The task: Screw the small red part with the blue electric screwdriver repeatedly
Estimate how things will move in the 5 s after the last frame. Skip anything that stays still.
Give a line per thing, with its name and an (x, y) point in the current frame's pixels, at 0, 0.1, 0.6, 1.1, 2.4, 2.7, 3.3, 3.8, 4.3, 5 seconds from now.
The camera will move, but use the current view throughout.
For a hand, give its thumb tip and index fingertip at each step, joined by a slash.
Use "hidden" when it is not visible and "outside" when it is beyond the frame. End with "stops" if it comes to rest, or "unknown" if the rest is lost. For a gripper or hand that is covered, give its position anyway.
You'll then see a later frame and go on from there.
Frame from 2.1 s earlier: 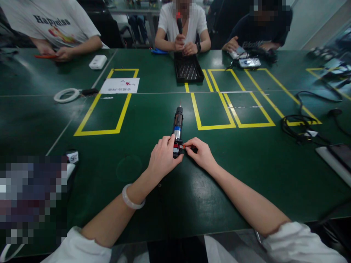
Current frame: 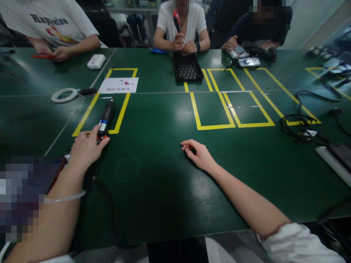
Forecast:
black and blue electric screwdriver: (105, 122) (103, 122) (104, 122) (104, 122) (104, 122) (104, 122) (103, 124) (111, 123) (156, 129) (177, 131)
small red part: (105, 137) (103, 137) (108, 130) (179, 153) (179, 149) (180, 149) (179, 150) (180, 150) (181, 148) (183, 146)
left hand: (109, 138)/(99, 126) (107, 137)/(98, 128) (117, 133)/(113, 130) (179, 151)/(183, 139) (180, 153)/(180, 143) (179, 155)/(184, 137) (109, 142)/(97, 134) (121, 143)/(109, 132) (162, 152)/(155, 136) (181, 156)/(177, 136)
right hand: (187, 150)/(180, 145) (187, 150)/(181, 145) (186, 150)/(180, 146) (181, 155)/(179, 150) (182, 152)/(181, 149) (182, 151)/(182, 148) (182, 153)/(181, 149) (182, 153)/(181, 149) (183, 150)/(183, 147) (186, 148)/(183, 146)

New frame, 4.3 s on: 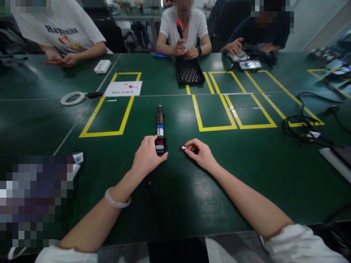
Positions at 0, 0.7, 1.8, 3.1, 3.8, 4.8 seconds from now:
black and blue electric screwdriver: (160, 130) (180, 132) (163, 130) (106, 124) stops
small red part: (184, 148) (186, 147) (162, 147) (107, 139) (184, 150) (184, 147)
left hand: (165, 153)/(158, 137) (183, 157)/(179, 137) (166, 147)/(159, 131) (111, 139)/(103, 139) (184, 147)/(187, 139) (186, 152)/(184, 148)

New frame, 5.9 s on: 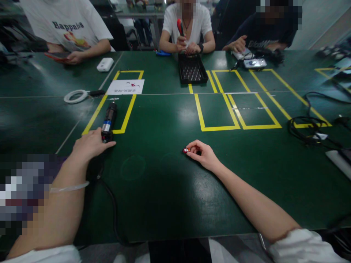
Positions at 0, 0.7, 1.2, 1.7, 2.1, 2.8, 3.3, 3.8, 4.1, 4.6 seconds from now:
black and blue electric screwdriver: (108, 123) (146, 128) (182, 132) (184, 132) (183, 132) (129, 126) (112, 123) stops
small red part: (186, 150) (185, 151) (188, 148) (188, 148) (183, 148) (129, 142) (113, 138) (137, 135) (184, 151) (186, 151)
left hand: (116, 141)/(106, 134) (155, 147)/(146, 136) (185, 154)/(179, 137) (189, 155)/(182, 135) (186, 150)/(179, 133) (134, 142)/(123, 130) (117, 139)/(105, 130) (146, 135)/(147, 133) (185, 149)/(188, 140) (186, 153)/(185, 153)
right hand: (187, 154)/(187, 149) (186, 154)/(186, 149) (190, 151)/(189, 148) (193, 149)/(188, 144) (194, 151)/(188, 145) (193, 152)/(187, 149) (191, 152)/(186, 149) (191, 152)/(186, 150) (187, 157)/(185, 150) (186, 156)/(186, 149)

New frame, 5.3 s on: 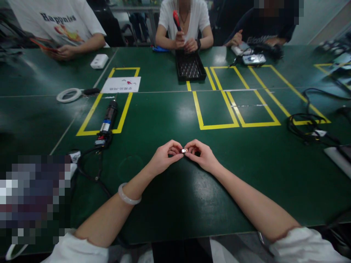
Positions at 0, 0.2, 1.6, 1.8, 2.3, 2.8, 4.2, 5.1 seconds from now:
black and blue electric screwdriver: (107, 123) (107, 123) (109, 123) (115, 124) (171, 128) (181, 130) (163, 130) (105, 124)
small red part: (184, 150) (185, 151) (185, 150) (185, 149) (191, 144) (189, 145) (164, 148) (108, 140)
left hand: (184, 155)/(182, 150) (184, 153)/(183, 150) (117, 143)/(110, 136) (125, 143)/(116, 134) (176, 152)/(168, 133) (188, 155)/(179, 135) (168, 148)/(163, 131) (113, 141)/(104, 137)
right hand: (185, 154)/(185, 150) (185, 154)/(185, 149) (186, 153)/(185, 149) (186, 151)/(186, 147) (192, 146)/(192, 142) (191, 148)/(190, 143) stops

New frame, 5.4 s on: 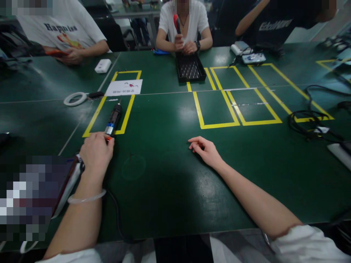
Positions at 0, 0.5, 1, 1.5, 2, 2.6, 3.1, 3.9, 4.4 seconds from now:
black and blue electric screwdriver: (111, 125) (111, 125) (111, 125) (111, 125) (111, 125) (121, 127) (169, 130) (183, 132) (181, 130)
small red part: (109, 138) (186, 148) (186, 147) (187, 147) (186, 149) (185, 149) (187, 147) (188, 146) (180, 146)
left hand: (115, 138)/(110, 138) (186, 146)/(190, 138) (188, 149)/(187, 148) (187, 150)/(185, 147) (128, 137)/(119, 124) (131, 146)/(122, 136) (174, 153)/(168, 135) (189, 155)/(182, 135) (183, 148)/(177, 131)
right hand: (193, 145)/(188, 142) (188, 152)/(186, 147) (187, 152)/(186, 146) (187, 151)/(188, 146) (188, 153)/(187, 148) (187, 152)/(187, 148) (190, 149)/(189, 145) (196, 147)/(190, 141) (195, 149)/(189, 145)

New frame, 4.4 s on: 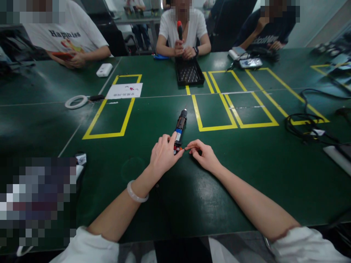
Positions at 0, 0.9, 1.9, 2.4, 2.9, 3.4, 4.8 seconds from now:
black and blue electric screwdriver: (179, 132) (108, 126) (109, 127) (109, 127) (109, 127) (109, 127) hidden
small red part: (179, 148) (109, 139) (129, 129) (185, 152) stops
left hand: (182, 150)/(177, 133) (116, 137)/(103, 131) (135, 133)/(132, 130) (186, 150)/(189, 141) (186, 151)/(186, 154) (188, 155)/(185, 152) unknown
right hand: (193, 151)/(188, 147) (192, 152)/(187, 151) (191, 151)/(186, 152) (186, 156)/(185, 152) (186, 154)/(186, 152) stops

